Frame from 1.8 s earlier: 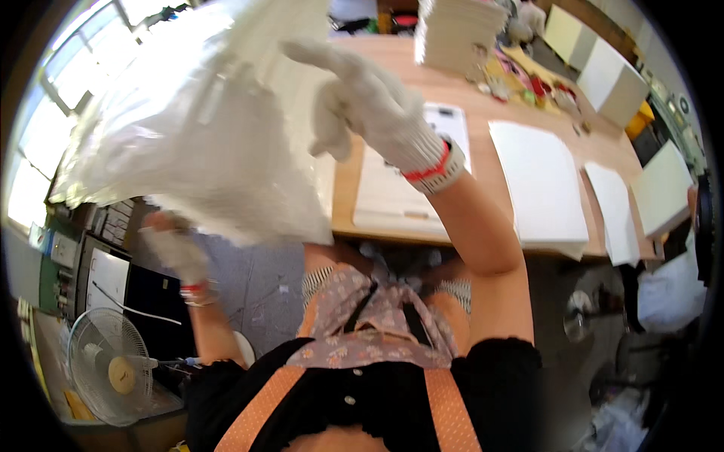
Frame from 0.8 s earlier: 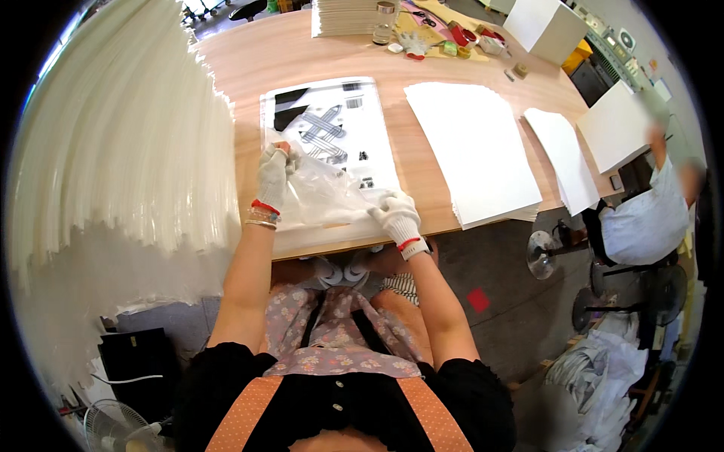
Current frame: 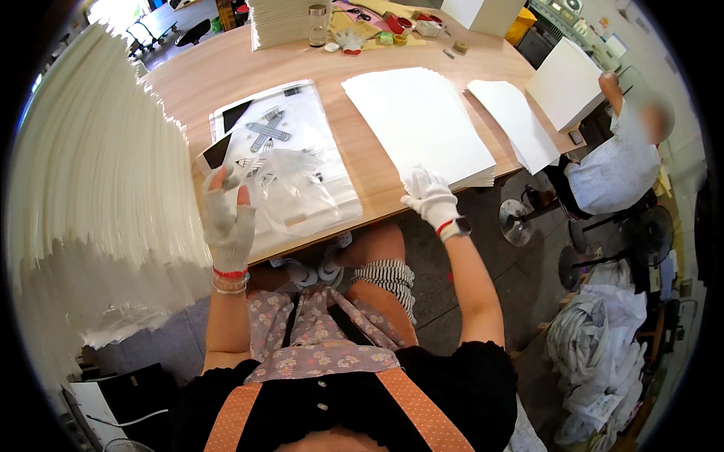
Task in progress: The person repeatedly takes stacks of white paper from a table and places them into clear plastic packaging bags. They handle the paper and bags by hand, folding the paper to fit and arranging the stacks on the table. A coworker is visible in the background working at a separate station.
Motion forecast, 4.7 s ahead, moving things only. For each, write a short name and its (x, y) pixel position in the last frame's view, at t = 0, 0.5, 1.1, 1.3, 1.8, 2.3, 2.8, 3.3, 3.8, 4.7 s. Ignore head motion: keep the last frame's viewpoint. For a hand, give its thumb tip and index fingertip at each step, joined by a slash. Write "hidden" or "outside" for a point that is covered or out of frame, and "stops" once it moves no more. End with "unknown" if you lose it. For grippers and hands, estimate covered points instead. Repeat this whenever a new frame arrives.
clear printed plastic bag: (283, 186) (283, 186) (283, 186) (267, 184) (290, 123) (271, 164) (297, 198) (309, 260) (304, 217) hidden
stack of white paper: (419, 127) (407, 179) (379, 207) (412, 171) (333, 212) (308, 225) (311, 270) (300, 271) (300, 234) hidden
left hand: (244, 194)/(230, 173) (363, 231)/(370, 225) (358, 266)/(348, 240) (258, 164)/(255, 143) (329, 200)/(325, 190) (310, 202)/(310, 186) (247, 268)/(233, 253) (275, 352)/(275, 345) (291, 294)/(289, 295) (130, 335)/(130, 329)
right hand: (402, 196)/(410, 167) (384, 230)/(384, 206) (375, 243)/(376, 231) (404, 250)/(406, 236) (351, 194)/(366, 174) (332, 150)/(341, 145) (373, 234)/(367, 228) (379, 337)/(371, 326) (370, 266)/(361, 259) (213, 327)/(193, 318)

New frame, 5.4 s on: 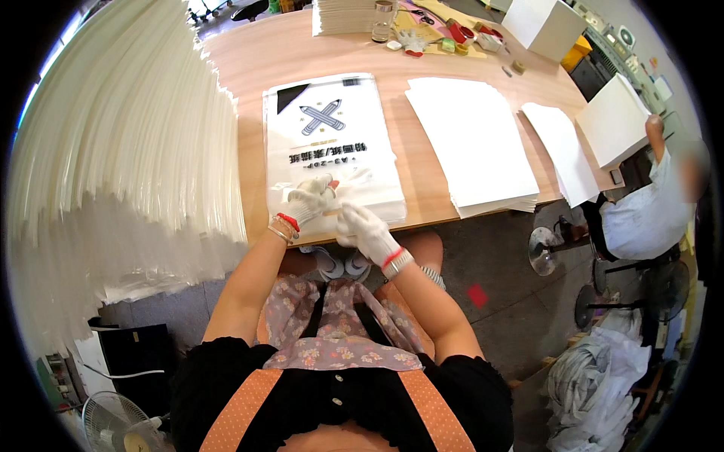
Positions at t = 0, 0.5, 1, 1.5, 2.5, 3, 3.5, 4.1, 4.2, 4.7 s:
clear printed plastic bag: (331, 149) (328, 152) (331, 173) (330, 176) (330, 176) (354, 149) (342, 167) (341, 219) (340, 221) (136, 233)
stack of white paper: (473, 141) (473, 141) (473, 141) (477, 140) (465, 201) (383, 211) (351, 242) (337, 216) (337, 218) (136, 223)
left hand: (332, 187)/(325, 193) (309, 147)/(312, 144) (322, 168)/(316, 143) (380, 236)/(386, 225) (347, 188)/(324, 142) (419, 236)/(420, 219) (287, 227)/(285, 217) (286, 316)/(287, 313) (292, 300)/(295, 300) unknown
right hand: (349, 213)/(339, 216) (357, 192)/(360, 184) (387, 229)/(386, 215) (472, 167)/(479, 162) (442, 266)/(446, 253) (414, 232)/(424, 220) (410, 223)/(415, 207) (427, 301)/(424, 281) (434, 284)/(431, 267) (360, 156)/(334, 119)

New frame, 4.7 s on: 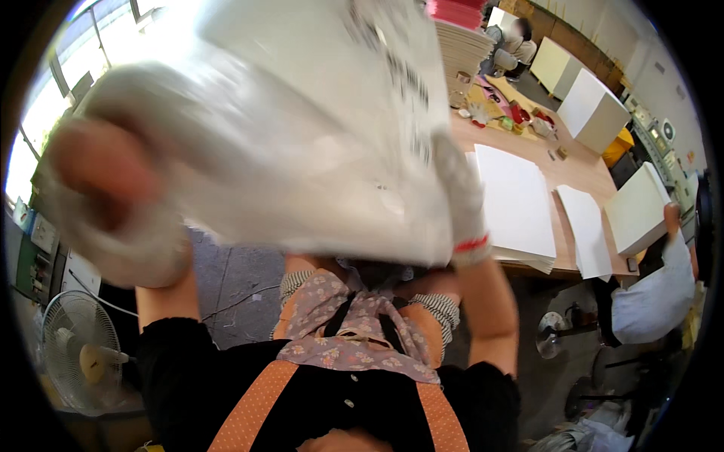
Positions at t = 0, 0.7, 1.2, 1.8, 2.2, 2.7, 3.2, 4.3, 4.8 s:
clear printed plastic bag: (395, 126) (395, 126) (403, 176) (405, 174) (420, 173) (407, 178) (407, 178) (409, 160) (397, 207)
stack of white paper: (515, 203) (515, 203) (515, 203) (515, 203) (515, 203) (514, 201) (479, 236) (409, 225) (385, 265)
left hand: (148, 181)/(183, 127) (282, 236)/(285, 236) (392, 216)/(391, 217) (385, 160)/(388, 163) (414, 149)/(409, 135) (409, 202)/(413, 190) (440, 246)/(438, 247) (430, 223)/(436, 206) (336, 232)/(339, 225)
right hand: (447, 157)/(433, 136) (335, 263)/(322, 258) (395, 281)/(387, 279) (427, 204)/(438, 194) (402, 209)/(404, 197) (495, 231)/(511, 219) (485, 266)/(474, 261) (456, 225)/(468, 221) (436, 265)/(444, 252)

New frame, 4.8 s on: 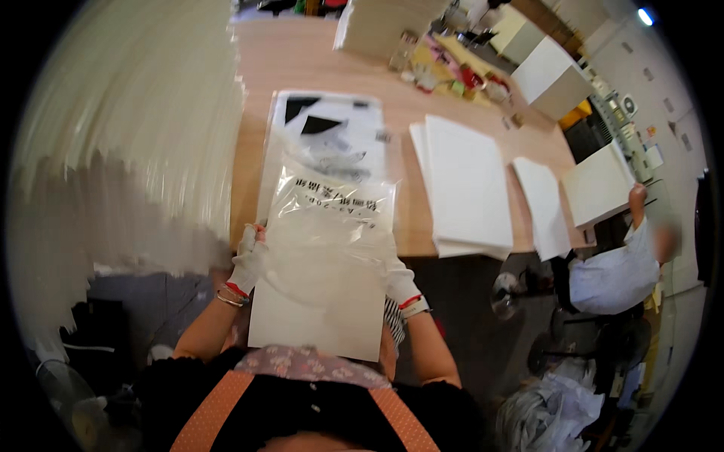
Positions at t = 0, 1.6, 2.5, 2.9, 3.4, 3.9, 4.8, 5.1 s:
clear printed plastic bag: (328, 111) (328, 111) (334, 170) (339, 163) (346, 171) (331, 178) (353, 182) (364, 187)

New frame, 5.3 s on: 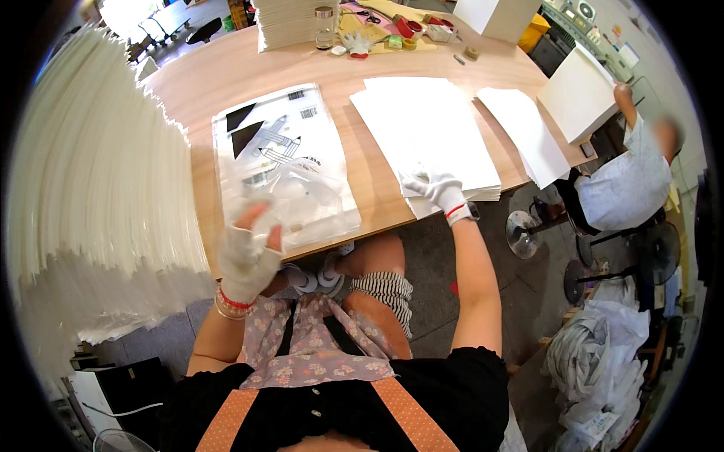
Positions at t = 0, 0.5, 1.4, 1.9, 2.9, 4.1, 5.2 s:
clear printed plastic bag: (285, 175) (285, 175) (249, 208) (283, 166) (300, 278) hidden hidden
stack of white paper: (430, 138) (403, 193) (358, 214) (319, 227) (306, 281) hidden hidden
clear printed plastic bag: hidden hidden hidden (225, 203) (225, 203) (225, 203) (280, 171)
left hand: (278, 227)/(268, 205) (369, 219)/(375, 222) (258, 171)/(268, 151) (323, 220)/(326, 207) (271, 350)/(266, 338) unknown
right hand: (405, 183)/(416, 162) (394, 245)/(387, 239) (401, 294)/(399, 288) (361, 212)/(376, 191) (363, 341)/(359, 318) unknown

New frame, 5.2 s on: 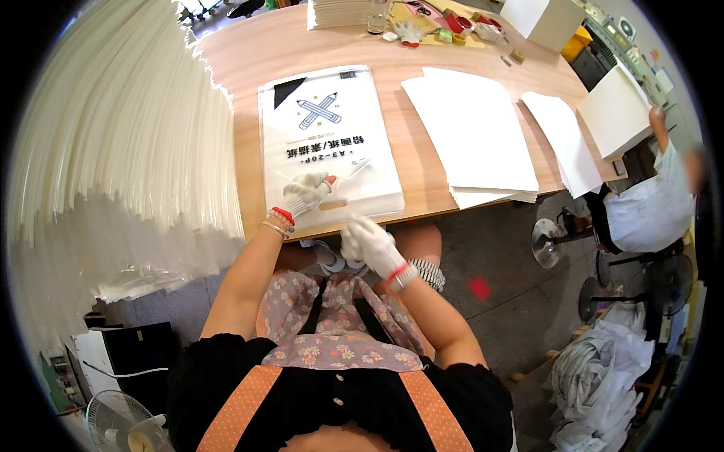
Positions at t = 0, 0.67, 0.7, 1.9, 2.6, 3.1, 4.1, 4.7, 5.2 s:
clear printed plastic bag: (328, 147) (332, 143) (330, 146) (322, 161) (322, 161) (341, 139) (347, 254) (341, 194) hidden
stack of white paper: (477, 130) (477, 130) (477, 130) (448, 191) (459, 179) (367, 219) (338, 258) (335, 206) hidden
left hand: (328, 185)/(326, 188) (327, 124)/(327, 110) (325, 120)/(325, 105) (396, 221)/(400, 215) (323, 155)/(310, 117) (377, 211)/(379, 193) (291, 337)/(294, 327) (333, 274)/(335, 277) unknown
right hand: (352, 219)/(344, 224) (320, 169)/(330, 155) (320, 177)/(330, 155) (446, 229)/(449, 221) (443, 253)/(448, 238) (400, 217)/(419, 203) (406, 340)/(409, 313) (408, 256)/(404, 243) (183, 7)/outside

